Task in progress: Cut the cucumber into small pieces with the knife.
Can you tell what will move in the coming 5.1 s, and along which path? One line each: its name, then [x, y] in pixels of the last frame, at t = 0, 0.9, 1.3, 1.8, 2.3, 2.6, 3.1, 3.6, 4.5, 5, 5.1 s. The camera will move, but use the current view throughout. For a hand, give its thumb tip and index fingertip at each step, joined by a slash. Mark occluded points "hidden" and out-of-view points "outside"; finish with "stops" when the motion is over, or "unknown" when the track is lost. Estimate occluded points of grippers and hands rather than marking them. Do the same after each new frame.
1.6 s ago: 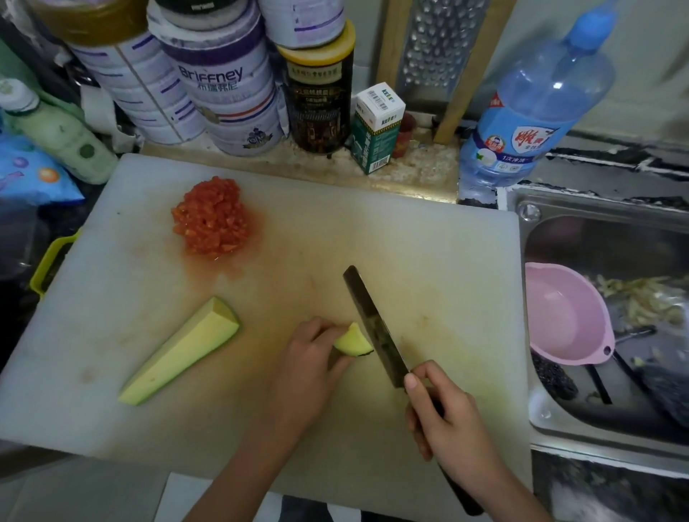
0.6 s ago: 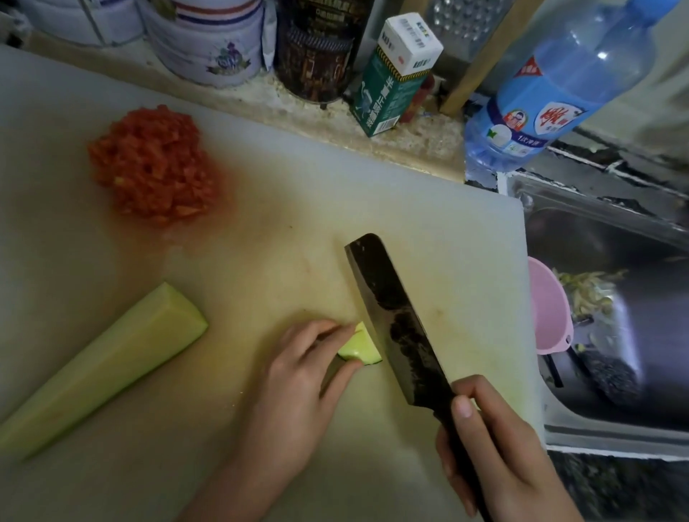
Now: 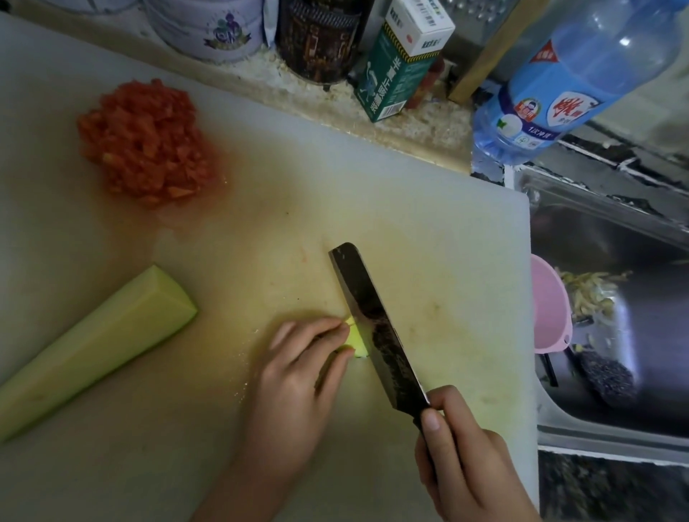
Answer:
black kitchen knife: [396, 371] [371, 314] [390, 359] [373, 352] [396, 341] [381, 364] [362, 332] [375, 360] [369, 346] [397, 362] [397, 371]
small cucumber chunk: [354, 339] [353, 338] [349, 342] [350, 340] [348, 341] [344, 343] [343, 342] [339, 344] [337, 344] [350, 344] [350, 344]
left hand: [347, 350]/[344, 326] [346, 350]/[343, 327] [333, 344]/[337, 329] [332, 342]/[334, 329] [330, 340]/[335, 322] [326, 343]/[328, 333] [326, 343]/[329, 334] [322, 342]/[325, 337] [322, 341]/[325, 336] [301, 323]/[305, 302] [320, 325]/[317, 299]
right hand: [432, 428]/[422, 422] [386, 336]/[387, 355] [404, 427]/[398, 420] [383, 385]/[387, 394] [422, 387]/[413, 405] [397, 420]/[393, 429] [368, 365]/[371, 380] [393, 408]/[392, 416] [391, 384]/[389, 406] [408, 418]/[426, 423] [410, 416]/[428, 422]

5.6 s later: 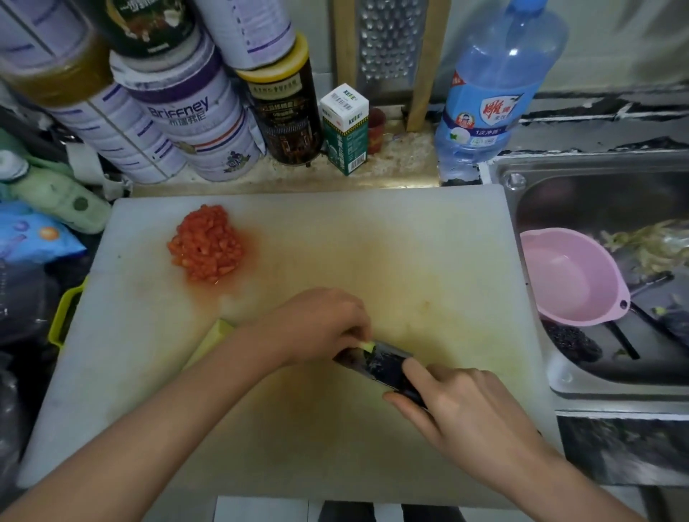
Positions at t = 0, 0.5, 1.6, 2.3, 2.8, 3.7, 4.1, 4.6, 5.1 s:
black kitchen knife: [390, 368] [423, 331] [414, 336] [416, 351] [402, 378] [407, 339] [414, 359] [400, 363] [368, 311]
small cucumber chunk: [366, 346] [349, 298] [355, 313] [355, 344] [359, 348] [378, 339] [373, 343] [370, 344] [365, 344]
left hand: [359, 336]/[367, 336] [345, 293]/[352, 285] [341, 317]/[365, 304] [347, 369]/[370, 339] [352, 361]/[368, 340] [386, 359]/[370, 329] [381, 362]/[366, 330] [381, 359]/[368, 334] [379, 359]/[368, 335]
right hand: [393, 395]/[419, 388] [440, 363]/[469, 365] [407, 370]/[428, 387] [413, 386]/[431, 398] [407, 408]/[405, 419] [427, 351]/[436, 377] [448, 387]/[441, 396] [410, 407]/[419, 396] [377, 319]/[383, 336]

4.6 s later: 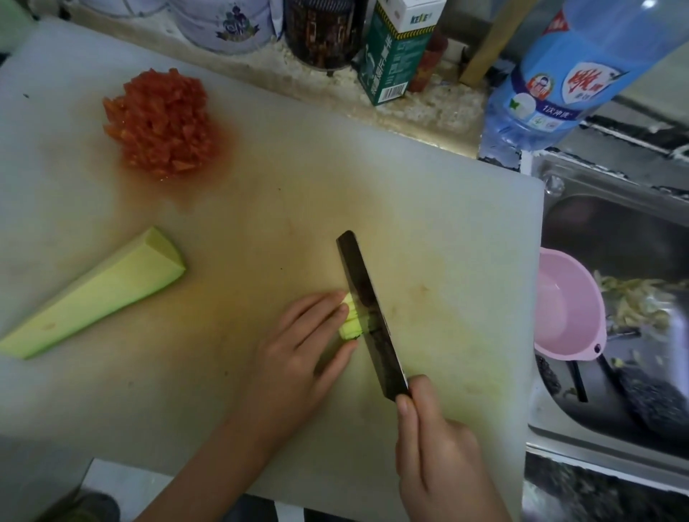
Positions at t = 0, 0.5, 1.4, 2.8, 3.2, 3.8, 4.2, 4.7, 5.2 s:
black kitchen knife: [383, 353] [359, 275] [361, 332] [355, 338] [343, 294] [388, 299] [404, 288] [406, 324] [429, 328]
small cucumber chunk: [351, 319] [343, 316] [339, 309] [339, 285] [325, 310] [358, 280] [358, 280] [381, 295] [383, 290]
left hand: [351, 339]/[343, 304] [349, 338]/[343, 306] [336, 332]/[335, 318] [317, 322]/[326, 312] [327, 326]/[327, 311] [366, 335]/[365, 309] [332, 302]/[327, 294] [374, 311]/[349, 256] [336, 271]/[329, 240]
right hand: [388, 418]/[393, 400] [368, 289]/[369, 312] [373, 366]/[380, 379] [366, 364]/[373, 382] [352, 311]/[345, 320] [410, 319]/[407, 362] [424, 301]/[428, 343] [424, 341]/[419, 373] [442, 346]/[438, 383]

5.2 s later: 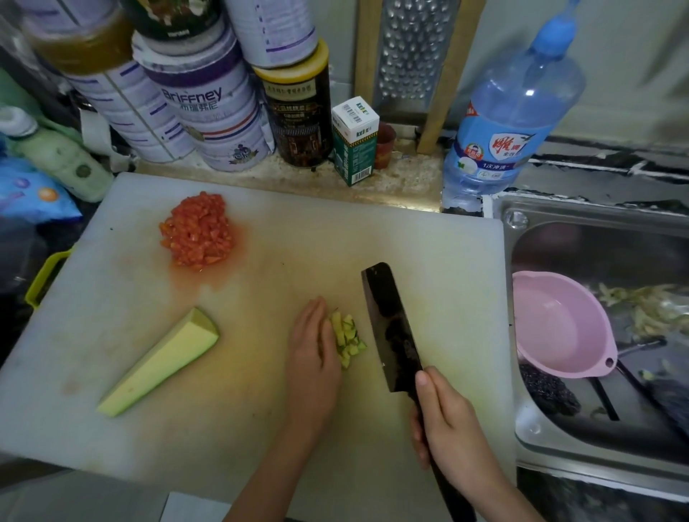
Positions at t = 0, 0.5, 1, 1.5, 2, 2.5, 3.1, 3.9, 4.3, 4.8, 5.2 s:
black kitchen knife: [401, 361] [362, 354] [364, 299] [363, 252] [384, 248] [382, 251] [353, 360] [361, 262] [365, 247] [345, 240] [353, 238]
small cucumber chunk: [346, 337] hidden hidden hidden [342, 227] [351, 222] [345, 235] stops
left hand: [327, 323]/[323, 298] [339, 318]/[336, 297] [339, 257]/[336, 232] [350, 217]/[353, 200] [352, 216]/[356, 203] [342, 234]/[352, 223] [249, 295]/[259, 278] [269, 277]/[274, 261] [340, 243]/[349, 244] [340, 233]/[334, 227] [344, 227]/[366, 226]
right hand: [414, 374]/[410, 405] [367, 373]/[350, 397] [367, 302]/[356, 328] [374, 253]/[364, 278] [399, 256]/[398, 283] [394, 258]/[391, 288] [375, 367]/[394, 380] [381, 281]/[402, 273] [375, 264]/[401, 255] [363, 258]/[386, 248] [364, 254]/[390, 246]

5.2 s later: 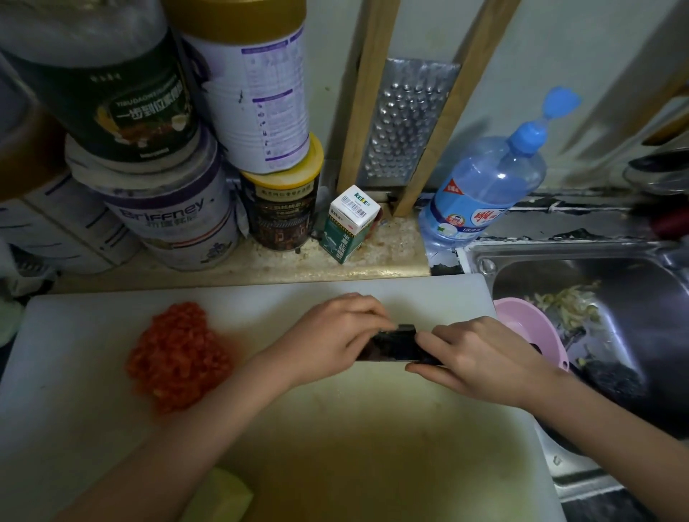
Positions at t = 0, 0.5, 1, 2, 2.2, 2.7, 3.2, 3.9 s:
black kitchen knife: [392, 344] [378, 347] [405, 358] [380, 438] [364, 458] outside outside outside
long peeled cucumber piece: [219, 498] [219, 498] [219, 498] outside outside [245, 521] [255, 517] [252, 521]
left hand: [372, 328]/[394, 323] [344, 308]/[353, 302] [347, 302]/[348, 299] [253, 509]/[192, 493] [241, 521]/[204, 488] [278, 502]/[258, 463] [283, 494]/[270, 464] [283, 492]/[270, 467]
right hand: [414, 364]/[432, 347] [405, 367]/[425, 351] [431, 378]/[449, 365] [407, 441]/[397, 457] [393, 461]/[377, 474] outside outside outside

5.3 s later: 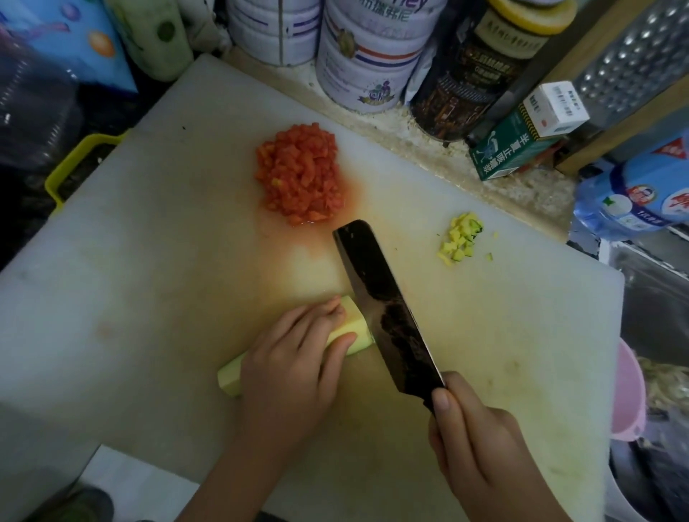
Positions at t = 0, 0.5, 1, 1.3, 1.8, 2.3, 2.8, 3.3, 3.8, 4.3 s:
black kitchen knife: [405, 350] [395, 357] [379, 346] [368, 322] [399, 354] [400, 362] [396, 362] [379, 359] [364, 323] [389, 357]
left hand: [346, 331]/[340, 314] [345, 330]/[338, 316] [347, 330]/[338, 320] [347, 330]/[338, 318] [340, 332]/[338, 318] [339, 332]/[332, 323] [339, 330]/[332, 322] [340, 330]/[331, 327] [338, 328]/[331, 326] [333, 331]/[332, 321]
right hand: [449, 412]/[418, 399] [419, 397]/[401, 395] [390, 375]/[393, 396] [379, 359]/[380, 369] [437, 424]/[415, 413] [437, 425]/[421, 419] [427, 422]/[416, 417] [398, 389]/[401, 414] [370, 359]/[375, 364] [421, 426]/[408, 421]

